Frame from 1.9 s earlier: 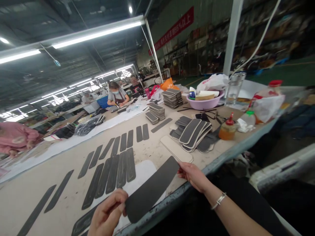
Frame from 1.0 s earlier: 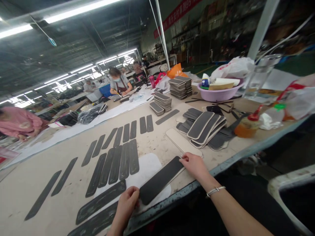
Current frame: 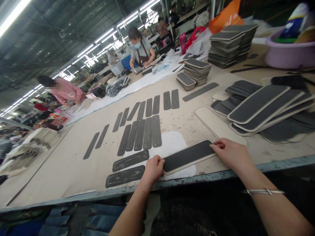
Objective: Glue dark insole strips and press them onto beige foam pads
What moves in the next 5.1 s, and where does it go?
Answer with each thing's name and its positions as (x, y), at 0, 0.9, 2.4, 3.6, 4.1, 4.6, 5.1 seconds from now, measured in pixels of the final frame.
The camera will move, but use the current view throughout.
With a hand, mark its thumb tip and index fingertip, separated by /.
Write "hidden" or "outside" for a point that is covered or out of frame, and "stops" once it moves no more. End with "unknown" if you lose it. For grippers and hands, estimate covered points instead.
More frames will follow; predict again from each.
dark insole strip: (189, 156) (189, 157) (188, 157) (188, 158) (184, 160) (184, 161) (190, 157)
left hand: (164, 161)/(163, 165) (163, 170)/(163, 165) (166, 174)/(169, 171) (167, 175)/(170, 171) (167, 176)/(170, 172) (167, 182)/(170, 174) (211, 180)/(196, 155)
right hand: (212, 145)/(216, 146) (214, 146)/(215, 146) (215, 146)/(215, 145) (214, 145)/(215, 142) (189, 165)/(190, 149) (201, 158)/(202, 144) (203, 159)/(202, 145)

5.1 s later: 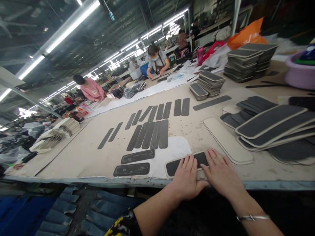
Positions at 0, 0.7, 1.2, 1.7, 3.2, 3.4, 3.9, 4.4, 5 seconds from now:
dark insole strip: (193, 162) (189, 164) (188, 164) (197, 163) (215, 179) (218, 182) (222, 183) (219, 169) (264, 117)
beige foam pad: (193, 164) (193, 164) (192, 166) (208, 168) (225, 186) (229, 188) (231, 189) (227, 173) (269, 118)
left hand: (210, 185)/(198, 161) (175, 193)/(172, 171) (171, 186)/(171, 170) (191, 173)/(191, 168) (223, 199)/(226, 195) (221, 195)/(226, 197) (233, 212)/(234, 212) unknown
right hand: (205, 166)/(207, 153) (206, 161)/(210, 151) (209, 160)/(216, 144) (240, 152)/(235, 153) (268, 156)/(256, 152) (280, 156)/(261, 152) (286, 156)/(267, 153) outside/(289, 150) (313, 153)/(279, 147)

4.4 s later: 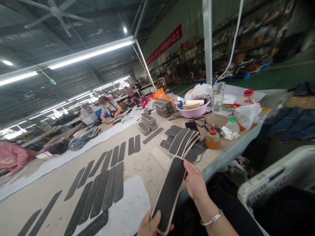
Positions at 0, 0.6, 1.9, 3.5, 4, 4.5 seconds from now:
dark insole strip: (169, 193) (177, 139) (179, 139) stops
beige foam pad: (170, 195) (177, 140) (180, 140) stops
beige foam pad: (161, 157) (161, 157) (161, 158) hidden hidden (150, 205)

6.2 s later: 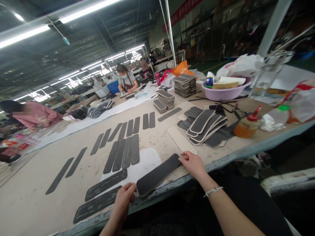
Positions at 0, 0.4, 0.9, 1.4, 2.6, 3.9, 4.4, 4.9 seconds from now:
dark insole strip: (158, 174) (158, 175) (159, 174) (158, 174) (156, 173) (150, 171) (151, 175) (158, 173)
left hand: (136, 186)/(136, 191) (137, 185)/(138, 189) (140, 186)/(139, 190) (140, 185)/(139, 190) (141, 200)/(145, 192) (141, 198)/(145, 194) (136, 197)/(140, 194) (169, 192)/(160, 171)
right hand: (181, 158)/(181, 156) (181, 159)/(181, 158) (180, 160)/(182, 160) (181, 160)/(181, 159) (180, 161)/(181, 160) (149, 196)/(147, 176) (171, 171)/(173, 156) (172, 172)/(173, 157)

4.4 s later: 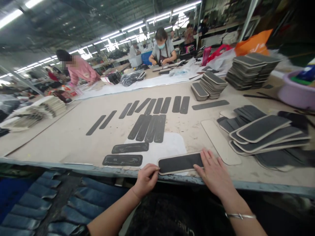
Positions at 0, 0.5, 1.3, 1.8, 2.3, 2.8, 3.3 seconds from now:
dark insole strip: (181, 163) (187, 161) (182, 161) (208, 178) (188, 167) (191, 168) (243, 134)
beige foam pad: (182, 165) (182, 165) (186, 165) (220, 184) (192, 170) (197, 171) (254, 137)
left hand: (156, 172)/(160, 171) (191, 185)/(185, 161) (163, 165)/(165, 154) (167, 157)/(167, 157) (180, 168)/(178, 159) (181, 168)/(180, 159) (250, 130)/(233, 132)
right hand: (196, 165)/(201, 152) (196, 166)/(201, 152) (209, 163)/(211, 151) (231, 172)/(226, 157) (200, 172)/(200, 160) (213, 173)/(211, 157) (203, 183)/(206, 184)

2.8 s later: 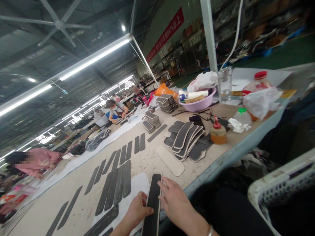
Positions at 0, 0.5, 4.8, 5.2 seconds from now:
dark insole strip: (153, 205) (167, 151) (168, 144) (168, 144)
beige foam pad: (154, 205) (168, 151) (169, 145) (169, 145)
dark insole strip: (100, 171) (100, 171) (143, 220) (149, 207)
left hand: (150, 211)/(146, 202) (167, 147)/(163, 152) outside (121, 231)/(118, 229)
right hand: (163, 197)/(158, 183) (153, 216)/(155, 216) (163, 196)/(164, 196) (164, 188)/(168, 183)

